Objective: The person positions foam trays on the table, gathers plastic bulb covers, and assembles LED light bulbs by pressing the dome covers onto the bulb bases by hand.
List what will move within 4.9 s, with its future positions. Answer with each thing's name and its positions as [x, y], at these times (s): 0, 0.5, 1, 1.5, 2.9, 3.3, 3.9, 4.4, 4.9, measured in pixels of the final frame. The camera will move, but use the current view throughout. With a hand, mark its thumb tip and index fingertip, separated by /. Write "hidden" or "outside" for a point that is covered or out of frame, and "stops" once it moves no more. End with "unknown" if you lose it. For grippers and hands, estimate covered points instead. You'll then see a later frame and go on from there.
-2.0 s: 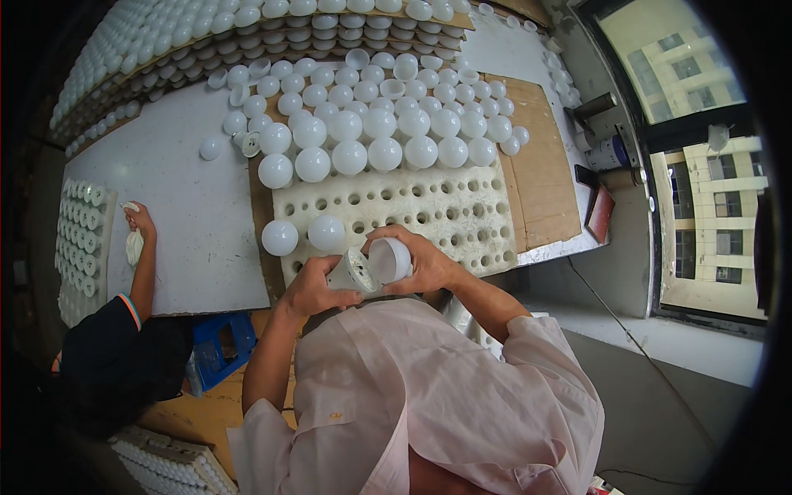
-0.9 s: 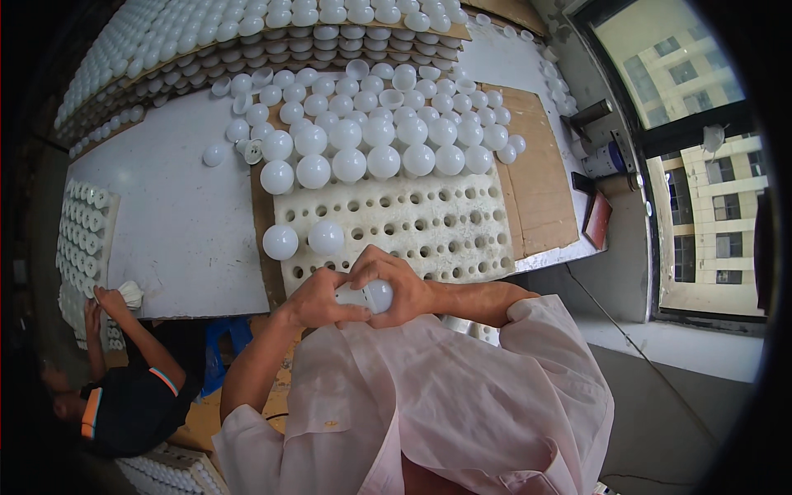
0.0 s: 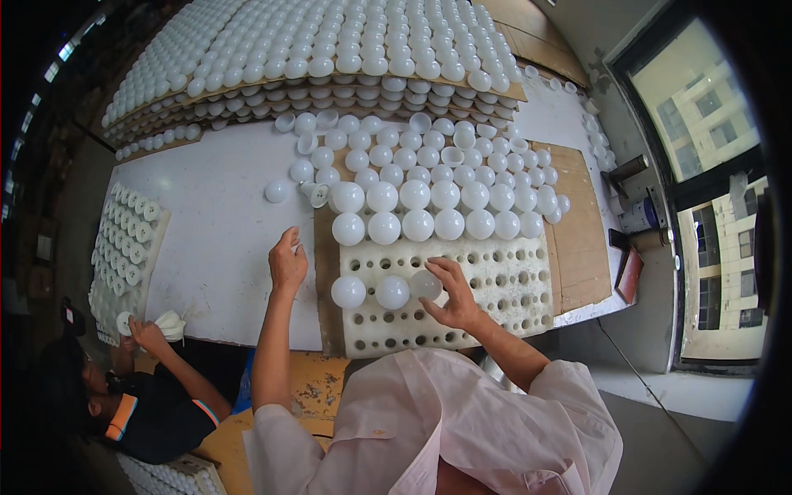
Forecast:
white dome bulb cover: [552, 214] [552, 214] [556, 210] [576, 224] [446, 330] [457, 344] [478, 309] [458, 282] [443, 279]
LED bulb base: [316, 194] [323, 191] [283, 283] [417, 310] [435, 331] [449, 340] [469, 317] hidden hidden
LED bulb base: hidden hidden hidden hidden hidden [283, 195] [283, 195] [283, 195] [265, 183]
left hand: [301, 247]/[296, 230] [310, 205]/[312, 189] [304, 283]/[286, 271] [430, 325]/[420, 297] [444, 352]/[440, 335] [462, 357]/[452, 340] [456, 341]/[448, 327] [287, 270]/[278, 261] [273, 188]/[259, 191]
right hand: [426, 301]/[424, 267] [526, 283]/[530, 267] [552, 220]/[567, 206] [579, 225]/[582, 215] [452, 356]/[444, 311] [456, 354]/[457, 334] [479, 332]/[485, 296] [455, 300]/[466, 268] [488, 319]/[496, 299]

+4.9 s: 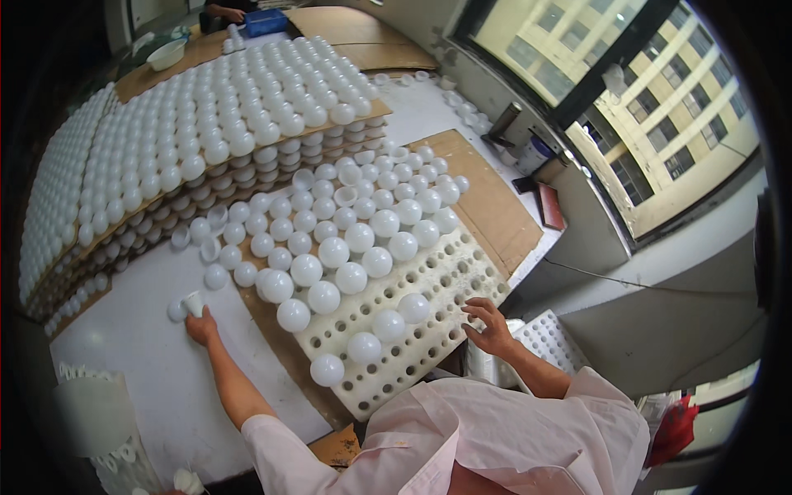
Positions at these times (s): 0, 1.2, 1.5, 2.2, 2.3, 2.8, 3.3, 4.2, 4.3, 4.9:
white dome bulb cover: [460, 184] [480, 196] [482, 204] [507, 226] [483, 246] [422, 339] [415, 362] [406, 373] [408, 377] [437, 351]
LED bulb base: [193, 303] [374, 433] [352, 428] [330, 432] [352, 415] [387, 376] [386, 380] [388, 381] [389, 384] [423, 363]
left hand: [204, 306]/[192, 315] [394, 421]/[380, 423] [379, 416]/[363, 415] [361, 425]/[336, 415] [384, 415]/[361, 399] [413, 400]/[402, 375] [410, 405]/[398, 379] [423, 390]/[398, 381] [425, 391]/[401, 384] [455, 350]/[445, 361]
right hand: [464, 329]/[462, 309] [463, 194]/[470, 181] [480, 213]/[486, 200] [514, 215]/[506, 208] [496, 250]/[479, 229] [433, 369]/[407, 325] [427, 389]/[399, 350] [413, 394]/[392, 370] [412, 396]/[393, 372] [450, 360]/[443, 339]

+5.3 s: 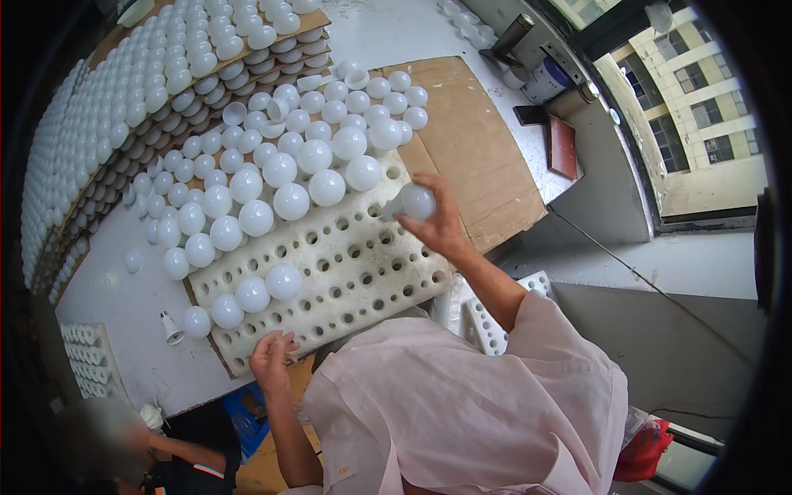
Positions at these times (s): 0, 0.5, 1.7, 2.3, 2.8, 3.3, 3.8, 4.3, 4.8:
white dome bulb cover: [416, 202] [393, 159] stops
white dome bulb cover: hidden [412, 108] [373, 295] [293, 337] [282, 348] [288, 352] [283, 358] [281, 362] [277, 375]
LED bulb base: [172, 329] [172, 329] [173, 308] [204, 385] [225, 358] [215, 353] [253, 383] stops
left hand: [278, 339]/[280, 331] [264, 371]/[263, 368] [169, 315]/[162, 296] [216, 402]/[211, 371] [252, 372]/[231, 350] [231, 357]/[206, 347] [268, 410]/[262, 378] [267, 413]/[261, 381] [269, 415]/[260, 385]
right hand: [398, 219]/[417, 180] [411, 132]/[407, 106] [349, 327]/[359, 275] [283, 384]/[263, 321] [273, 388]/[251, 335] [275, 391]/[263, 342] [281, 401]/[249, 353] [281, 403]/[246, 361] [280, 407]/[239, 369]

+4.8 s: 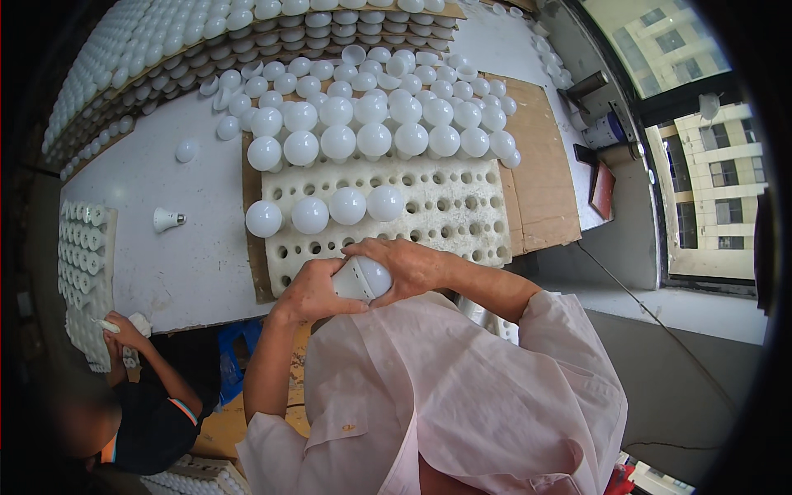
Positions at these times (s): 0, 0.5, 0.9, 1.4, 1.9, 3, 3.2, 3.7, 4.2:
white foam tray with holes: [387, 214] [387, 214] [387, 214] [390, 208] [406, 202] [396, 187] stops
white dome bulb cover: [372, 277] [392, 292] [459, 213] [428, 183] stops
LED bulb base: [349, 281] [365, 291] [443, 209] hidden hidden hidden hidden hidden hidden
white dome bulb cover: [511, 158] [511, 158] [511, 158] [511, 158] [511, 158] [531, 183] [498, 207] [450, 217] [398, 234]
LED bulb base: [167, 220] [167, 220] [167, 220] [167, 220] [167, 220] [167, 220] [240, 135] outside [361, 242]
left hand: [363, 313]/[356, 280] [383, 316]/[372, 288] [304, 278]/[289, 259] [312, 290]/[272, 248] [320, 287]/[295, 253] [225, 219]/[203, 190] [227, 205]/[216, 186] [233, 202]/[232, 184] [367, 283]/[364, 245]
right hand: [376, 308]/[347, 252] [382, 311]/[370, 286] [450, 222]/[462, 192] [494, 261]/[511, 211] [502, 264]/[508, 226] [533, 182]/[536, 167] [497, 210]/[505, 186] [458, 235]/[448, 183] [401, 267]/[375, 207]

